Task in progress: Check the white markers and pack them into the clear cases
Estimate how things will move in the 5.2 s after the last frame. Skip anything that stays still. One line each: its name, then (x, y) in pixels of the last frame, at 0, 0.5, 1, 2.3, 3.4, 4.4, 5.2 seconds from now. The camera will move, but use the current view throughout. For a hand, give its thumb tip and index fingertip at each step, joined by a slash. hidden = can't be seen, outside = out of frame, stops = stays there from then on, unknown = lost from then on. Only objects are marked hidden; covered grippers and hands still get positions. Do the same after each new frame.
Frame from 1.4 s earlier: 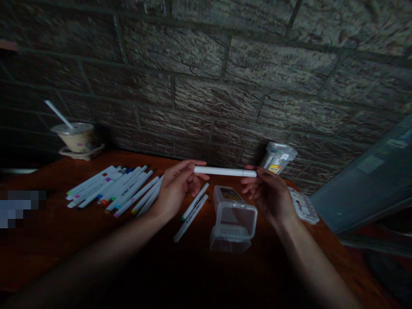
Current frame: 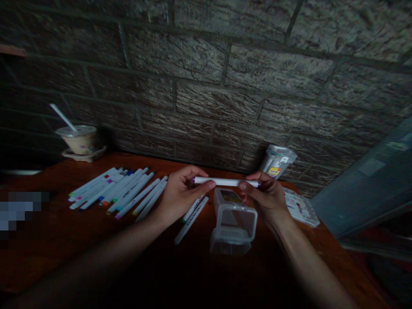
white marker with purple ends: (226, 182) (226, 178) (226, 180) (225, 176) (225, 173) (227, 174) (226, 180)
left hand: (216, 184)/(209, 181) (213, 176)/(209, 173) (215, 180)/(209, 178) (204, 170)/(208, 169) (198, 167)/(206, 166) (211, 174)/(210, 170) (216, 182)/(209, 181)
right hand: (240, 184)/(245, 180) (243, 180)/(246, 178) (241, 181)/(245, 179) (248, 176)/(246, 175) (255, 172)/(246, 170) (245, 177)/(247, 173) (242, 181)/(246, 178)

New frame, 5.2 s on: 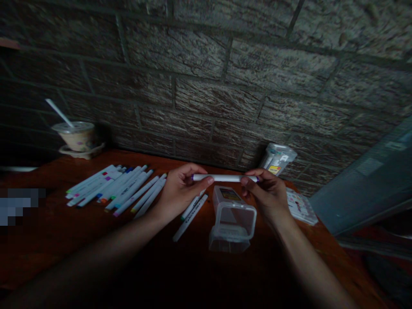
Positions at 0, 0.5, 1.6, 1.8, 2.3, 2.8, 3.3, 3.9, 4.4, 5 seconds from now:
left hand: (215, 180)/(209, 179) (216, 180)/(209, 179) (197, 164)/(205, 165) (197, 163)/(205, 166) (209, 171)/(210, 169) (214, 177)/(211, 176) (214, 180)/(211, 177) (204, 168)/(207, 169) (199, 164)/(204, 164) (197, 162)/(204, 161)
right hand: (241, 179)/(246, 176) (240, 179)/(244, 177) (253, 171)/(246, 170) (253, 171)/(246, 169) (245, 176)/(246, 172) (241, 179)/(246, 178) (241, 177)/(245, 175) (245, 175)/(244, 176) (250, 173)/(245, 172) (252, 171)/(244, 169)

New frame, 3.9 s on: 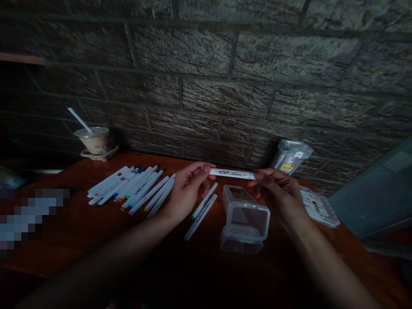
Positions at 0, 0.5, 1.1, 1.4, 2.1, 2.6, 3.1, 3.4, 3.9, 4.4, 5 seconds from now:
left hand: (213, 167)/(216, 168) (208, 164)/(213, 163) (206, 162)/(213, 160) (206, 162)/(213, 161) (205, 162)/(212, 160) (206, 162)/(213, 162) (207, 163)/(213, 162) (207, 163)/(213, 162) (211, 166)/(215, 165) (221, 178)/(220, 170) (224, 184)/(225, 176)
right hand: (256, 174)/(255, 175) (261, 172)/(256, 170) (264, 170)/(255, 168) (264, 170)/(255, 168) (264, 171)/(255, 169) (263, 170)/(255, 168) (263, 170)/(255, 168) (263, 170)/(255, 169) (255, 173)/(252, 168) stops

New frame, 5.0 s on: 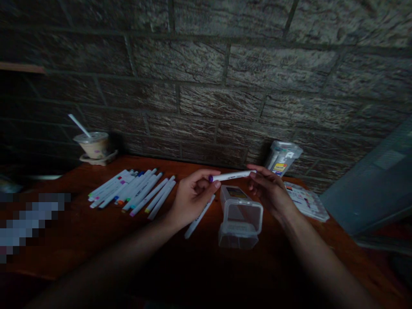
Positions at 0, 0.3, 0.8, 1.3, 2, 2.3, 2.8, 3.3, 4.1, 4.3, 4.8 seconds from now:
white marker with purple ends: (232, 175) (231, 175) (231, 175) (232, 175) (231, 175) (230, 176) (232, 182) (229, 180) (231, 178) (232, 172) (243, 147)
left hand: (220, 184)/(221, 176) (218, 181)/(218, 174) (218, 181)/(219, 175) (218, 181)/(219, 175) (217, 179)/(216, 174) (218, 180)/(216, 175) (221, 185)/(219, 182) (223, 187)/(221, 178) (223, 187)/(223, 178) (228, 178)/(227, 171) (245, 147)/(243, 137)
right hand: (249, 175)/(247, 166) (249, 175)/(247, 166) (250, 175)/(247, 167) (250, 174)/(247, 168) (249, 176)/(248, 172) (248, 176)/(248, 175) (241, 184)/(243, 180) (242, 180)/(243, 173) (246, 177)/(243, 171) (244, 176)/(246, 163) (232, 152)/(227, 140)

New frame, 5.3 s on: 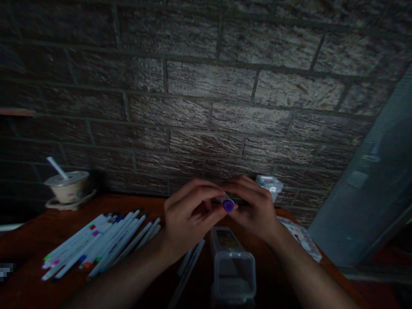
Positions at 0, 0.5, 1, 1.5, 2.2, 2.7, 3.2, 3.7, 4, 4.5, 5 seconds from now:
white marker with purple ends: (227, 203) (227, 205) (228, 206) (230, 205) (231, 186) (227, 212) (223, 218) (228, 212) (225, 218) stops
left hand: (230, 205)/(226, 198) (231, 205)/(226, 198) (232, 210)/(227, 201) (234, 213)/(230, 206) (214, 189)/(216, 183) (227, 205)/(225, 199) (224, 202)/(219, 202) stops
right hand: (218, 205)/(217, 191) (223, 199)/(218, 191) (225, 198)/(217, 191) (229, 192)/(224, 187) (241, 192)/(242, 186) (227, 218)/(223, 212) (224, 228)/(218, 214) (231, 219)/(222, 209) (228, 224)/(216, 213) stops

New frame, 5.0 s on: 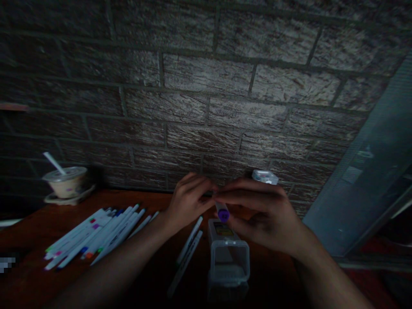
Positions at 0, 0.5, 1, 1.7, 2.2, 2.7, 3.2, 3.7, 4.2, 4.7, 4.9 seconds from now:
white marker with purple ends: (221, 208) (221, 207) (229, 196) (232, 194) (236, 187) (242, 173) (267, 190) (257, 287) (225, 291) (218, 271) (215, 268)
left hand: (219, 192)/(214, 194) (219, 192)/(215, 195) (223, 195)/(215, 192) (221, 193)/(216, 190) (217, 191)/(215, 184) (206, 180)/(212, 179) (206, 173)/(213, 181) (223, 215)/(228, 216) (227, 227)/(233, 229) (228, 229)/(233, 234) (228, 229)/(232, 233)
right hand: (224, 213)/(212, 205) (222, 213)/(211, 205) (231, 203)/(224, 195) (236, 203)/(235, 195) (243, 196)/(244, 185) (257, 168)/(255, 171) (297, 182)/(290, 183) outside/(273, 301) (235, 308)/(222, 300) (215, 288)/(213, 277) (217, 284)/(211, 274)

